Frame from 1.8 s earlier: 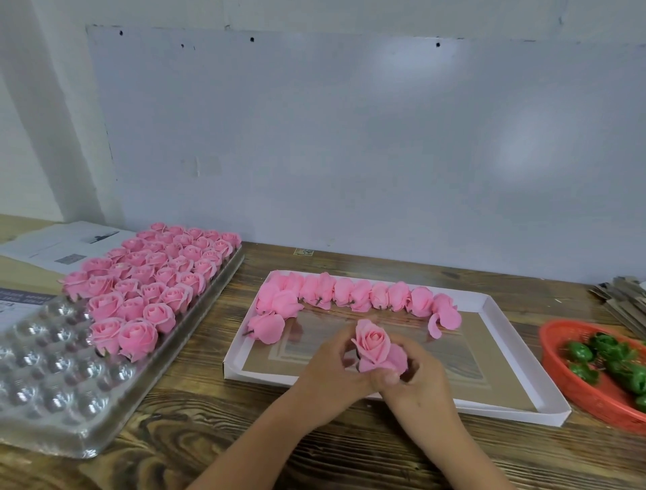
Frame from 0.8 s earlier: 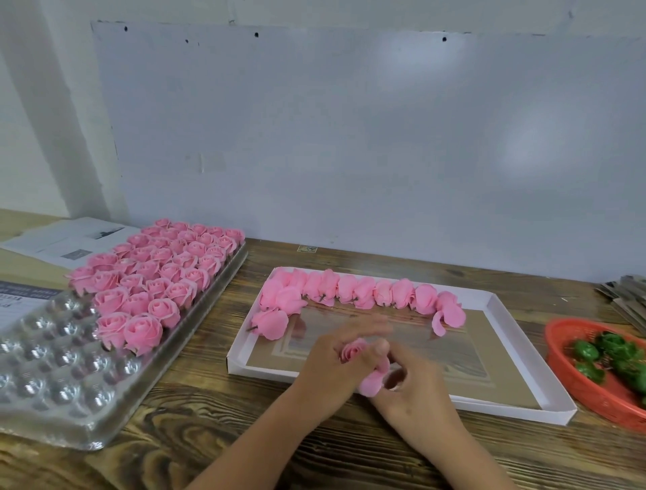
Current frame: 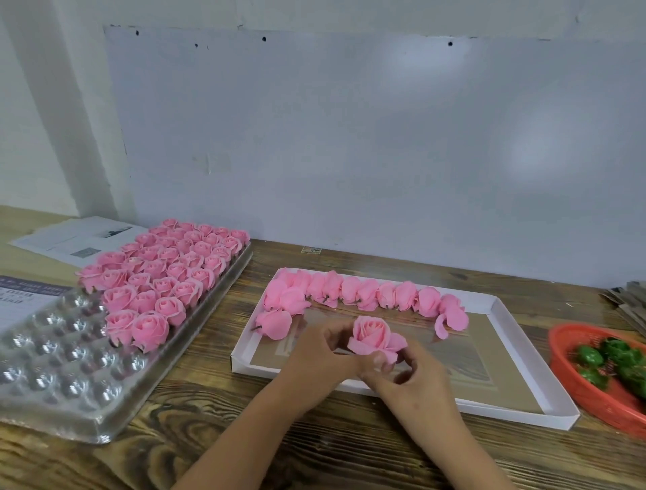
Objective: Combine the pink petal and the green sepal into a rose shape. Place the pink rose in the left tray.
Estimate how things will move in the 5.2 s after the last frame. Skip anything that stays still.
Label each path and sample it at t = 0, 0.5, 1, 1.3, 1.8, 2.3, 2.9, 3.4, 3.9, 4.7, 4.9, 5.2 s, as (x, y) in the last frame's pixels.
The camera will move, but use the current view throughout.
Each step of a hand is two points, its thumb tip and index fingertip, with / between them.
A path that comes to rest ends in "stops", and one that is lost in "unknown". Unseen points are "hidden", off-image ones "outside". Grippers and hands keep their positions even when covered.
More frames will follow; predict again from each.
pink rose with a loose outer petal: (374, 339) (139, 334) (114, 347) (126, 350) (128, 355) (127, 358) (132, 357) (132, 360) (127, 360) (119, 360) stops
left hand: (387, 360)/(385, 330) (153, 374)/(152, 333) (123, 380)/(120, 345) (129, 378)/(133, 353) (124, 385)/(137, 355) (128, 355)/(140, 341) (128, 365)/(153, 328) (127, 364)/(154, 326) (220, 321)/(234, 317) (340, 391)/(334, 393) (330, 395)/(329, 395) (325, 391)/(324, 391)
right hand: (359, 366)/(369, 349) (382, 350)/(382, 331) (391, 353)/(386, 332) (392, 355)/(384, 333) (392, 356)/(384, 334) (393, 355)/(383, 336) (393, 356)/(384, 337) (393, 356)/(383, 337) (392, 357)/(380, 341) (318, 333)/(308, 318) (278, 318)/(262, 304) (261, 325)/(258, 322)

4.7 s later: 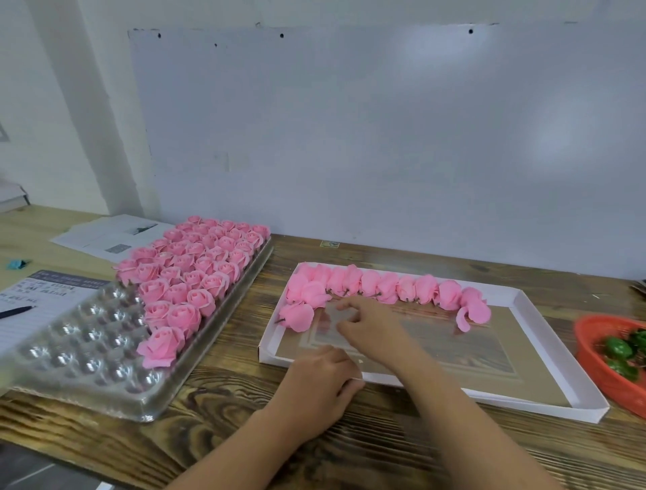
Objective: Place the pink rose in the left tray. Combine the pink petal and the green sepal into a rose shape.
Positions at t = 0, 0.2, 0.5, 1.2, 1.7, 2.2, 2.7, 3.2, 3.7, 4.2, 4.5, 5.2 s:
pink petal rose bud: (297, 316) (297, 316) (285, 315) (364, 344) (362, 343) (364, 344) (361, 348) (346, 327) (340, 347) (319, 332) (328, 329) (341, 326)
left hand: (364, 378)/(358, 381) (355, 382)/(353, 382) (350, 378)/(348, 378) (345, 336)/(341, 319) (350, 352)/(348, 336) (351, 357)/(354, 349) (362, 364)/(355, 332) (347, 352)/(337, 328) (363, 369)/(341, 306) (349, 337)/(338, 303) (366, 333)/(354, 303) (367, 301)/(365, 292)
right hand: (341, 323)/(331, 309) (302, 309)/(286, 296) (285, 316)/(282, 313) (360, 350)/(351, 328) (366, 345)/(354, 325) (355, 358)/(352, 329) (351, 365)/(353, 329) (349, 348)/(356, 318) (332, 367)/(348, 331) (341, 354)/(344, 344) (336, 362)/(336, 341) (351, 331)/(339, 338)

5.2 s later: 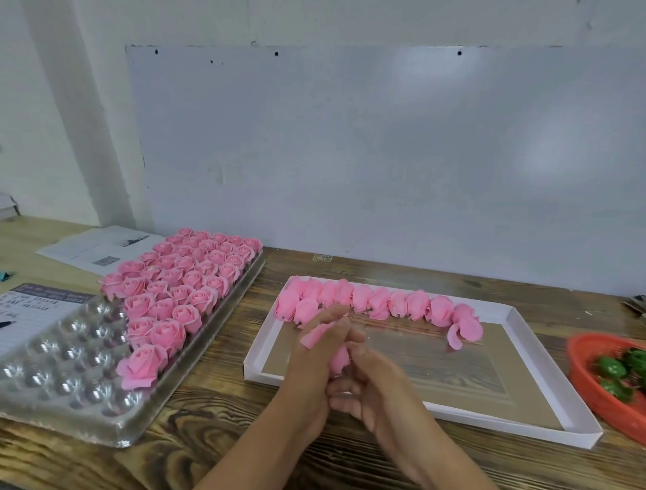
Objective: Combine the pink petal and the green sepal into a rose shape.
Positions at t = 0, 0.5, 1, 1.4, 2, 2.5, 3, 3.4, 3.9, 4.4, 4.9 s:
pink petal rose bud: (327, 347) (337, 355) (344, 355) (341, 363) (343, 356) (345, 351) (353, 354) (343, 338) (348, 347) stops
green sepal: (615, 389) (615, 389) (615, 389) (615, 389) (615, 389) (615, 389) (615, 389) hidden hidden hidden (486, 334)
left hand: (355, 320)/(353, 310) (351, 318)/(348, 309) (351, 315)/(350, 311) (347, 314)/(349, 318) (328, 309)/(334, 322) (355, 367)/(352, 326) (355, 357)/(358, 341) (340, 343)/(341, 327) (345, 351)/(347, 336) stops
right hand: (338, 351)/(326, 358) (328, 375)/(339, 343) (336, 369)/(337, 348) (343, 360)/(337, 338) (330, 372)/(341, 337) (352, 352)/(351, 338) (356, 361)/(355, 346) (521, 341)/(512, 347) (597, 386)/(594, 387) (644, 369)/outside (456, 343)/(467, 340)

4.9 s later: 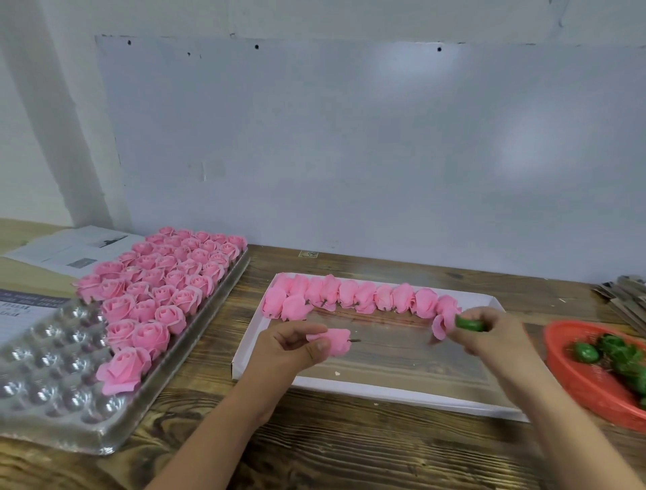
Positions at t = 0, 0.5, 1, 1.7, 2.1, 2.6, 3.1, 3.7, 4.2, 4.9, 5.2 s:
pink petal rose bud: (333, 341) (333, 346) (335, 348) (346, 357) (352, 361) (342, 350) (339, 348) (335, 347) (337, 352) stops
green sepal: (469, 323) (400, 346) (397, 350) (380, 353) (372, 356) (368, 343) (360, 344) (357, 343) (355, 344) (354, 352) (353, 355)
left hand: (330, 342)/(331, 328) (329, 347)/(331, 334) (331, 351)/(332, 338) (344, 360)/(345, 345) (350, 362)/(351, 345) (340, 352)/(341, 338) (336, 346)/(338, 334) (338, 340)/(338, 332) (339, 350)/(341, 336) (338, 342)/(342, 337) (339, 343)/(344, 338)
right hand: (441, 333)/(451, 330) (386, 348)/(372, 332) (390, 357)/(380, 330) (377, 361)/(363, 316) (358, 366)/(354, 312) (363, 358)/(361, 333) (360, 361)/(357, 327) (359, 362)/(360, 335) (355, 365)/(355, 338) (352, 371)/(354, 340) (357, 370)/(356, 339)

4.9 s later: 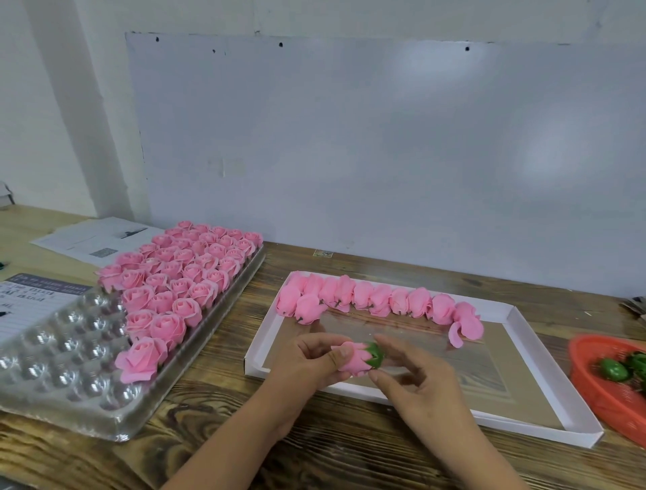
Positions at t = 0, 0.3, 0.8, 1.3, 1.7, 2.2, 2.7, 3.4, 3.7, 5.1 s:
pink petal rose bud: (353, 358) (354, 359) (355, 362) (350, 360) (349, 362) (356, 342) (356, 352) (360, 350) (369, 356) (354, 373)
green sepal: (373, 356) (373, 359) (374, 355) (368, 358) (367, 361) (375, 358) (373, 368) (367, 375) hidden hidden
left hand: (355, 345)/(358, 340) (355, 346)/(359, 341) (357, 350)/(361, 343) (361, 349)/(358, 342) (355, 358)/(349, 337) (373, 372)/(350, 315) (368, 376)/(359, 316) (366, 365)/(351, 311) (360, 362)/(367, 327) (388, 401)/(383, 341)
right hand: (367, 375)/(370, 343) (373, 374)/(372, 342) (369, 383)/(368, 370) (370, 373)/(372, 331) (367, 376)/(370, 339) (355, 377)/(367, 348) (361, 378)/(351, 357) (374, 367)/(353, 350) (367, 379)/(354, 360) (349, 413)/(344, 366)

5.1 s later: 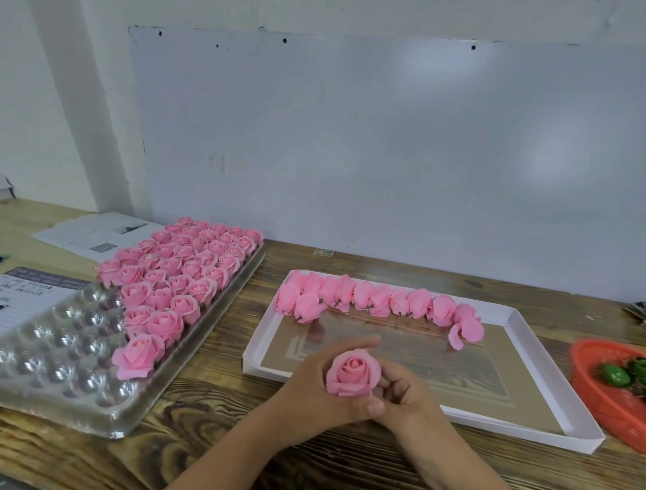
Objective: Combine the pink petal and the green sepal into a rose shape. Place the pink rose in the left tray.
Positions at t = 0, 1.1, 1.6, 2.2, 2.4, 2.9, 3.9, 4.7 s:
pink petal rose bud: (353, 374) (347, 396) (362, 364) (361, 363) (323, 348) (94, 292) (109, 348) (112, 347)
left hand: (387, 403)/(383, 342) (369, 365)/(379, 379) (387, 389)/(386, 363) (368, 379)/(367, 350) (333, 377)/(336, 344) (98, 322)/(102, 291) (83, 370)/(96, 349) (82, 361)/(100, 351)
right hand: (347, 414)/(343, 367) (340, 407)/(326, 381) (355, 394)/(340, 366) (347, 399)/(339, 366) (349, 419)/(336, 368) (361, 397)/(351, 355) (368, 387)/(356, 351) (365, 385)/(356, 354)

